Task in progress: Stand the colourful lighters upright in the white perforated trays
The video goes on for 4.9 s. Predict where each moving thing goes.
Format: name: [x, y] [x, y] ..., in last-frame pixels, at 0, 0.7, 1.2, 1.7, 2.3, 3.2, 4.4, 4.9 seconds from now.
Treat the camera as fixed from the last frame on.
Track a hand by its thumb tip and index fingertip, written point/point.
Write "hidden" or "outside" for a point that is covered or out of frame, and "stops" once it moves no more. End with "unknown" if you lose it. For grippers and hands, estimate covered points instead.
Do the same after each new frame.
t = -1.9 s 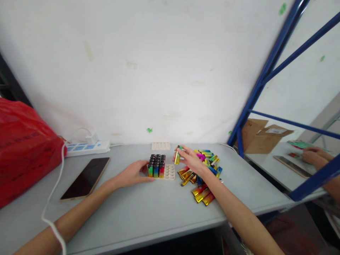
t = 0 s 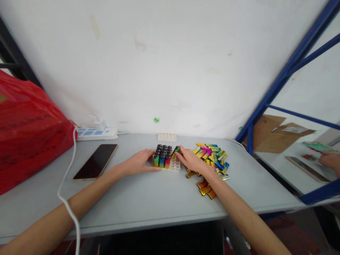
magenta and gold lighter: hidden hidden [196, 147] [196, 146] [191, 140] [192, 143] [173, 154] [173, 155]
right hand: [175, 154]/[176, 156] [177, 153]/[177, 152] [197, 148]/[196, 145] [196, 146]/[195, 147] [191, 140]/[190, 134] [186, 140]/[189, 150] [170, 157]/[178, 159] [213, 147]/[210, 143]

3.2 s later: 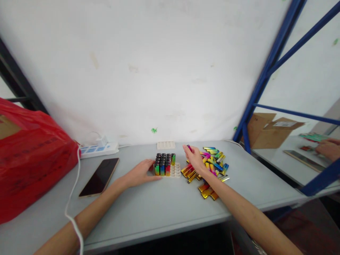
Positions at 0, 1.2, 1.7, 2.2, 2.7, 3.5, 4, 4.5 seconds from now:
magenta and gold lighter: [190, 149] [173, 161] [173, 162] [173, 162] [173, 162] [173, 162] [173, 162] hidden
blue and gold lighter: hidden hidden [207, 150] [199, 150] [190, 150] [187, 152] [178, 158] [174, 164]
right hand: [183, 146]/[188, 155] [170, 165]/[178, 165] [212, 150]/[208, 147] [200, 151]/[199, 151] [187, 144]/[188, 150] [180, 150]/[186, 158] [173, 159]/[179, 165] [170, 165]/[178, 167]

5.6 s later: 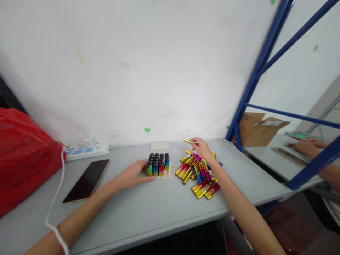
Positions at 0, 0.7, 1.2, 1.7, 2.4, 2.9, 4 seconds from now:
green and gold lighter: [189, 142] [180, 151] [179, 150] [180, 153] [175, 151] [171, 163] [168, 165]
right hand: [190, 142]/[189, 143] [179, 146]/[177, 141] [177, 144]/[175, 148] [177, 144]/[181, 157] [176, 146]/[173, 154] [167, 160]/[170, 160] [192, 151]/[193, 151]

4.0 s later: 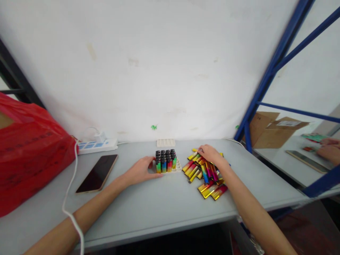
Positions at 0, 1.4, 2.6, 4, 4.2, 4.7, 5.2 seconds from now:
magenta and gold lighter: [196, 150] [189, 149] [177, 163] [170, 167] stops
red and gold lighter: hidden hidden hidden [186, 156] [186, 156] [185, 151] [190, 143]
right hand: [198, 150]/[199, 149] [180, 146]/[188, 155] [172, 166]/[178, 167] [192, 154]/[189, 154] [191, 154]/[188, 153] [191, 151]/[191, 151] [196, 137]/[194, 139]

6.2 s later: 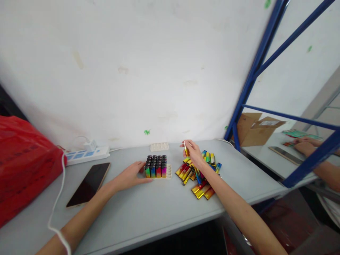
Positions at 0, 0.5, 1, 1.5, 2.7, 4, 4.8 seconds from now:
red and gold lighter: [186, 149] [186, 150] [176, 154] [171, 161] stops
green and gold lighter: hidden hidden hidden hidden [185, 147] [182, 152] [171, 163]
right hand: [185, 141]/[183, 144] [184, 143]/[188, 153] [175, 149]/[172, 155] [169, 162]/[169, 159] [186, 149]/[184, 147] [176, 150]/[178, 156] [169, 164]/[172, 163]

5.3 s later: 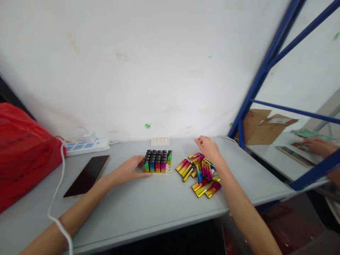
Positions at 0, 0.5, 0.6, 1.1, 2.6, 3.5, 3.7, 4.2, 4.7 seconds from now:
green and gold lighter: hidden [210, 150] [209, 149] [205, 144] [185, 150] [172, 162] [170, 161] stops
right hand: [195, 141]/[197, 144] [207, 152]/[209, 150] [205, 151]/[208, 150] [203, 144]/[203, 146] [177, 147]/[187, 155] [169, 158]/[177, 163] [169, 160]/[176, 164] [168, 163]/[173, 162] [202, 143]/[197, 140]

